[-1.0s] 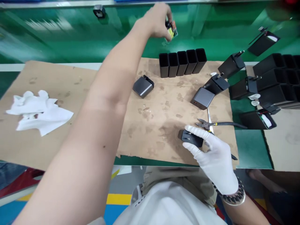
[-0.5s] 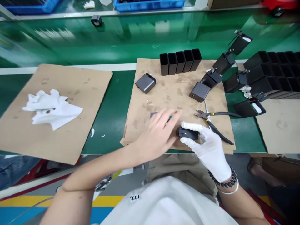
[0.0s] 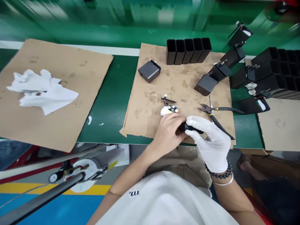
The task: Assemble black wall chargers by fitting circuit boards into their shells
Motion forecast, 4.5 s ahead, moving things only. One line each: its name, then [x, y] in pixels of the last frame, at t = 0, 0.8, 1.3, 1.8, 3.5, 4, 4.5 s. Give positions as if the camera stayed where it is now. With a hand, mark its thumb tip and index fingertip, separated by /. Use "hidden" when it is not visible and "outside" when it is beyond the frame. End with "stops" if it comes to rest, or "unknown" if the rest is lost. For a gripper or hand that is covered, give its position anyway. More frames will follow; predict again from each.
black wall charger: [189, 128] [187, 127] [188, 128] [198, 121] [219, 31] [220, 26] [212, 17]
black charger shell: [205, 50] [205, 50] [205, 50] [205, 50] [205, 50] [205, 50] [201, 65]
left hand: [184, 127]/[187, 123] [183, 128]/[186, 123] [186, 130]/[188, 122] [186, 131]/[176, 105] [173, 120]/[168, 101] [172, 120]/[168, 102] [169, 120]/[163, 100]
right hand: [186, 128]/[186, 122] [183, 130]/[182, 121] [189, 134]/[185, 128] [199, 133]/[198, 120] [216, 52]/[233, 48] [211, 41]/[216, 27] unknown

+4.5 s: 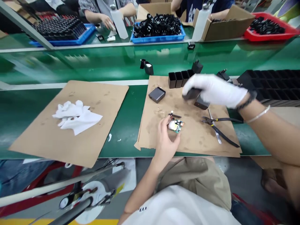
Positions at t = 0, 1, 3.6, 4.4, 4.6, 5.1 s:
circuit board with plug cap: [175, 125] [213, 87] hidden [207, 140] [198, 136] [204, 150]
black charger shell: [196, 89] [194, 119] [226, 151] [208, 142] [198, 138] [210, 158]
left hand: [177, 134]/[170, 117] [187, 135]/[181, 117] [229, 158]/[238, 136] [212, 153]/[206, 129] [206, 150]/[196, 128] [209, 176]/[206, 145]

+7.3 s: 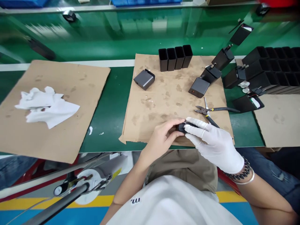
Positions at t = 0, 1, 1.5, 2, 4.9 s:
black charger shell: [185, 128] [186, 130] [188, 120] [191, 123] [181, 12]
left hand: [181, 131]/[186, 122] [178, 130]/[186, 122] [166, 119]/[168, 116] [184, 126]/[192, 118] unknown
right hand: [190, 133]/[184, 126] [188, 135]/[182, 130] [192, 130]/[185, 124] [190, 129]/[182, 122] [250, 30]/[249, 36]

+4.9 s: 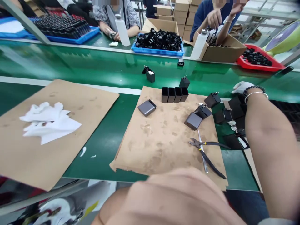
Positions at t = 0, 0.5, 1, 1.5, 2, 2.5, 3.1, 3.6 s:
black charger shell: [165, 94] [156, 94] [165, 112] [154, 151] [167, 176] [170, 184] [168, 184] [168, 182]
circuit board with plug cap: hidden [188, 124] [170, 155] [182, 162] [190, 196] [186, 199] [188, 202] [189, 202]
right hand: [231, 83]/[231, 86] [191, 121]/[182, 121] [167, 160]/[170, 141] [191, 158]/[179, 145] [189, 207]/[194, 209] [187, 209]/outside [187, 206]/[191, 208] [186, 203]/[190, 213]

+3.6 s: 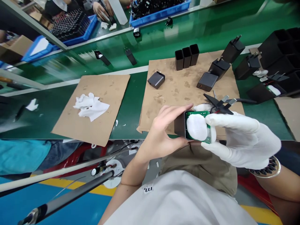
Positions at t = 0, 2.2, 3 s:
circuit board with plug cap: [199, 127] hidden [190, 126]
left hand: [195, 136]/[199, 105] [197, 140]/[192, 110] [195, 133]/[193, 107]

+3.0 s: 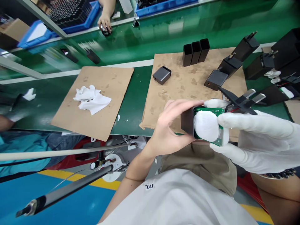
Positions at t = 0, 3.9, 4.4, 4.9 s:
left hand: [206, 134]/[208, 105] [197, 133]/[208, 106] [211, 142]/[206, 110] [206, 136]/[207, 108]

